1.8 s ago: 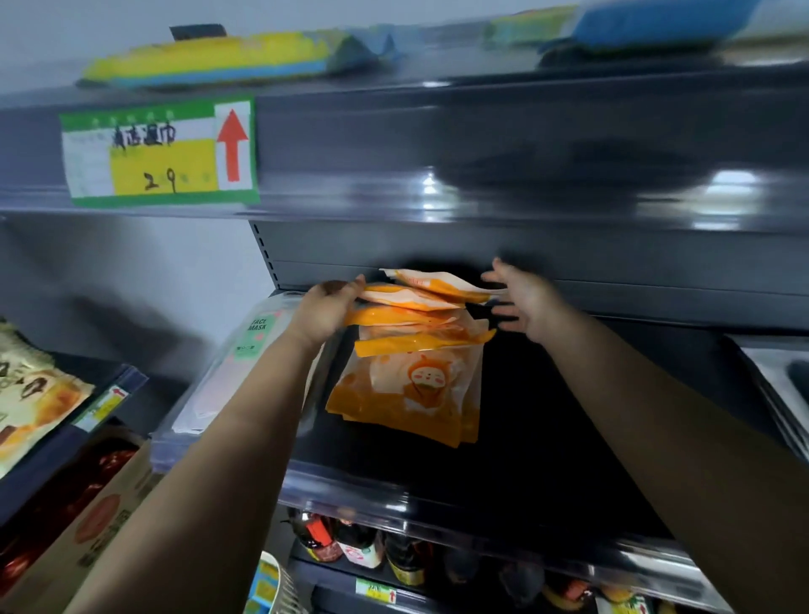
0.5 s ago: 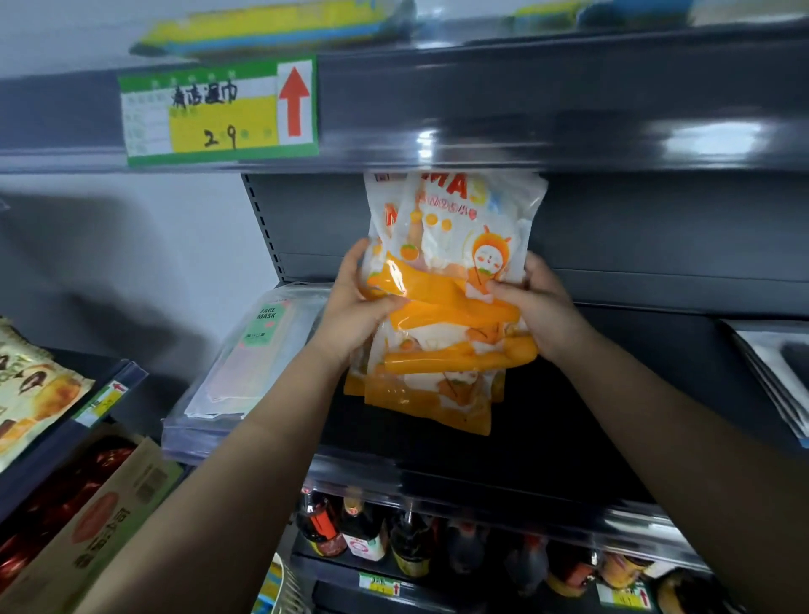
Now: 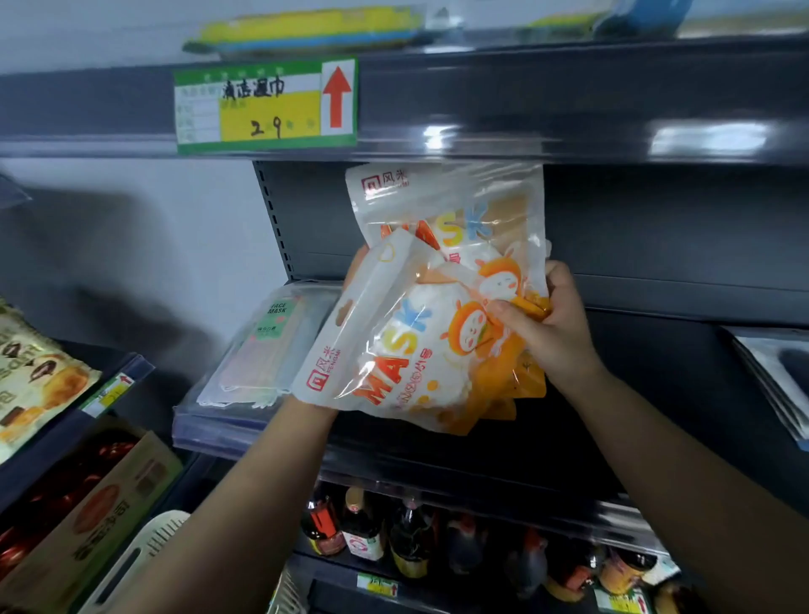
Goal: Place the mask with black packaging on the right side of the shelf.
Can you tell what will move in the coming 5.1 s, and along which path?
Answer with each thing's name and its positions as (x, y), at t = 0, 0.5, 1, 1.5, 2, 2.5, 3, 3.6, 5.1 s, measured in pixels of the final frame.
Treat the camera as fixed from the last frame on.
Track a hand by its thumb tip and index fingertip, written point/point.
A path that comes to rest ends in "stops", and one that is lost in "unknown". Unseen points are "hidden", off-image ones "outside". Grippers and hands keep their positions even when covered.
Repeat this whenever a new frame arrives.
large stack of orange mask packs: (442, 304) (474, 313) (474, 317) (472, 334) (492, 300) (496, 310) (499, 334) (515, 308) (514, 365)
right hand: (487, 301)/(519, 271) (549, 298)/(549, 299) (533, 321)/(533, 316) (502, 314)/(508, 287) (525, 285)/(560, 225) (513, 325)/(564, 236) (506, 354)/(537, 293) (535, 336)/(588, 236) (524, 386)/(573, 295)

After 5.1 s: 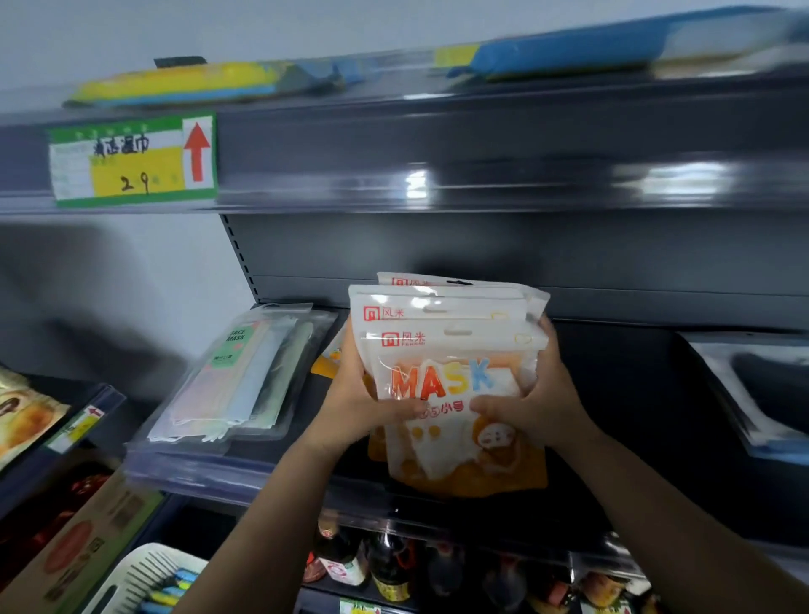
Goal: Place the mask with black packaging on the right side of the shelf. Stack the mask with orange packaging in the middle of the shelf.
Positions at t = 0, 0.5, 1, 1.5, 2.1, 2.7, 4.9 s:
large stack of orange mask packs: (455, 386) (457, 354) (462, 362) (535, 354) (565, 354) (562, 340) (556, 370)
small bunch of orange mask packs: (330, 356) (330, 356) (330, 356) (330, 356) (330, 356) (429, 338) hidden
left hand: (429, 409)/(390, 320) (433, 366)/(395, 299) (440, 421)/(410, 347) (522, 357)/(506, 321) (551, 302)/(537, 324) (409, 329)/(370, 316) (497, 309)/(485, 322)
right hand: (468, 406)/(511, 314) (469, 383)/(503, 316) (476, 426)/(494, 344) (556, 375)/(564, 312) (578, 372)/(594, 299) (523, 405)/(531, 315) (626, 280)/(633, 280)

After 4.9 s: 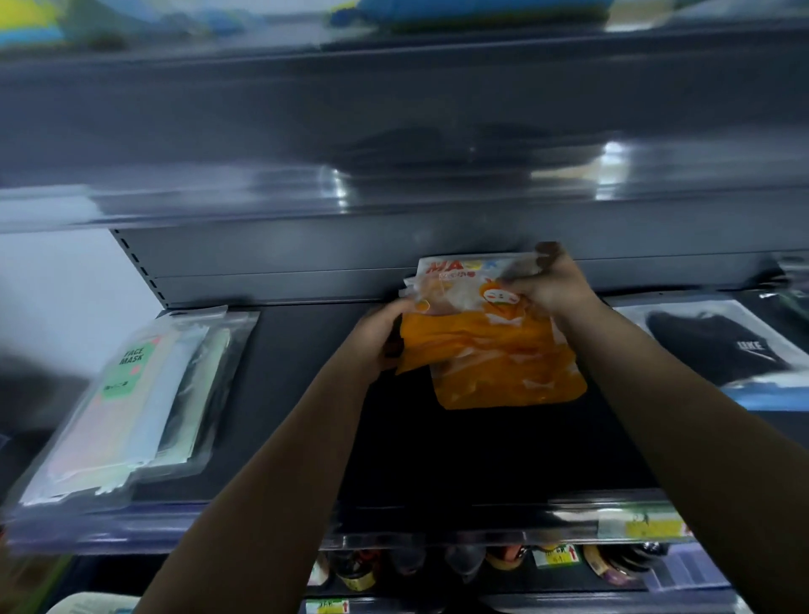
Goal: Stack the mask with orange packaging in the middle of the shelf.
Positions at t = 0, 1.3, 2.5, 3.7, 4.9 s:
large stack of orange mask packs: (496, 352) (494, 342) (487, 324) (500, 337) (486, 350)
left hand: (433, 295)/(423, 308) (482, 311)/(462, 303) (461, 393)/(411, 283) (470, 402)/(428, 319) (458, 412)/(418, 344)
right hand: (555, 254)/(562, 256) (510, 326)/(513, 292) (514, 394)/(522, 298) (522, 407)/(536, 323) (522, 425)/(513, 353)

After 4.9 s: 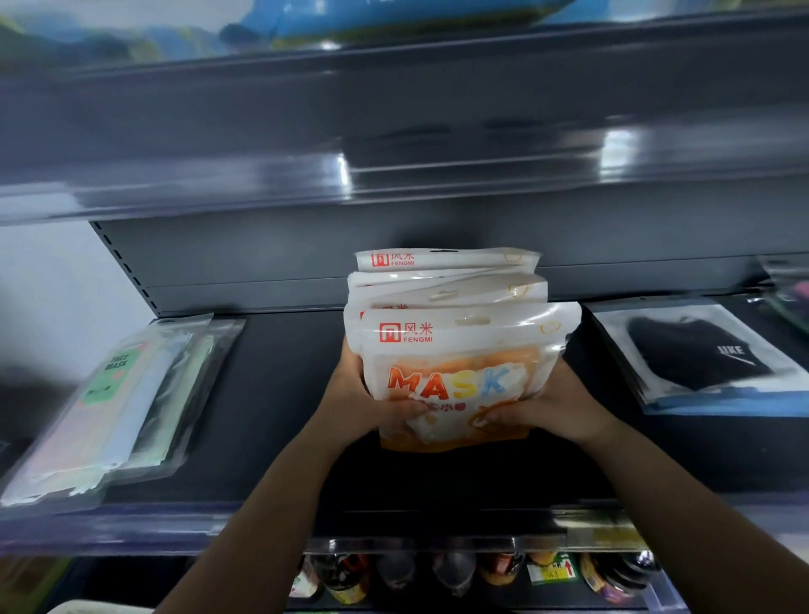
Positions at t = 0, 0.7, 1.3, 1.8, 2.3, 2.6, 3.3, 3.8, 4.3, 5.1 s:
large stack of orange mask packs: (455, 354) (451, 344) (449, 352) (450, 356) (454, 352) (450, 349) (472, 353) (491, 324) (478, 329) (491, 362)
left hand: (422, 415)/(392, 350) (426, 410)/(400, 349) (426, 397)/(393, 324) (430, 406)/(391, 333) (428, 421)/(390, 345) (424, 431)/(392, 350) (454, 378)/(421, 305) (470, 404)/(415, 316) (466, 401)/(436, 343) (458, 332)/(440, 324)
right hand: (487, 429)/(487, 358) (478, 431)/(481, 357) (481, 399)/(506, 308) (470, 428)/(500, 347) (466, 427)/(490, 356) (465, 434)/(490, 356) (494, 390)/(517, 306) (505, 400)/(545, 315) (493, 405)/(516, 332) (500, 353)/(532, 272)

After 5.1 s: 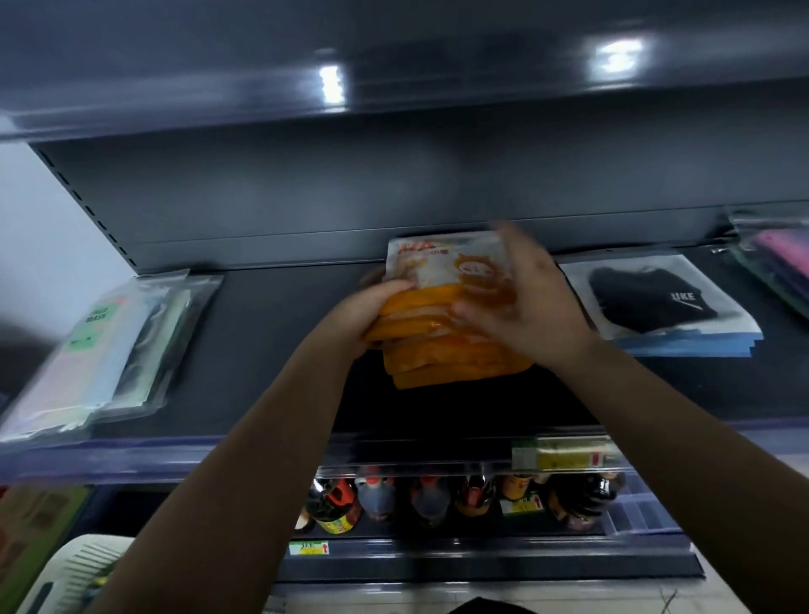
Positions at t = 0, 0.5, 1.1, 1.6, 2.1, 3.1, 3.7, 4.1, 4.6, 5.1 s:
large stack of orange mask packs: (449, 308) (445, 284) (445, 265) (451, 264) (455, 277) (453, 277) (456, 258) (461, 261) (458, 270) (454, 280)
left hand: (420, 280)/(407, 275) (428, 273)/(413, 254) (421, 254)/(411, 240) (423, 256)/(416, 232) (413, 250)/(415, 231) (416, 269)/(423, 240) (413, 249)/(424, 227) (413, 246)/(407, 221) (412, 252)/(402, 234) (462, 318)/(420, 234)
right hand: (450, 296)/(486, 219) (427, 339)/(458, 266) (426, 326)/(432, 265) (446, 331)/(413, 304) (498, 276)/(528, 223) (451, 355)/(419, 307) (444, 317)/(414, 287) (453, 321)/(411, 311) (496, 238)/(526, 211) (474, 234)/(480, 214)

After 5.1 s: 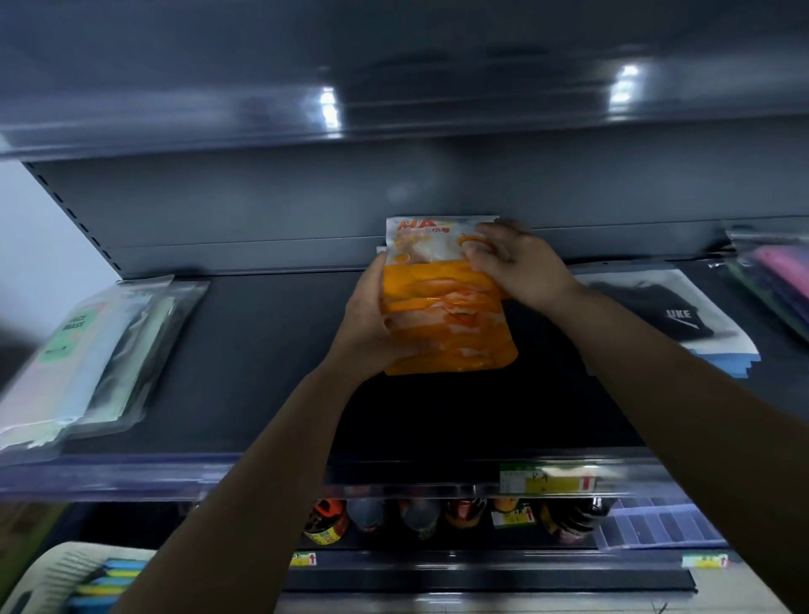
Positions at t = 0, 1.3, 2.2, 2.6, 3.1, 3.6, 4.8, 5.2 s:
large stack of orange mask packs: (444, 295) (449, 273) (457, 276) (454, 283) (442, 290) (453, 268) (450, 282) (454, 283)
left hand: (450, 337)/(409, 247) (446, 301)/(447, 246) (467, 324)/(468, 256) (462, 288)/(460, 261) (386, 241)/(409, 265) (392, 261)/(383, 244) (410, 249)/(412, 247) (438, 298)/(405, 261)
right hand: (466, 247)/(473, 225) (470, 351)/(468, 344) (447, 391)/(442, 337) (494, 252)/(511, 226) (505, 219)/(492, 231) (503, 276)/(490, 237) (488, 255)/(489, 245) (497, 277)/(498, 262)

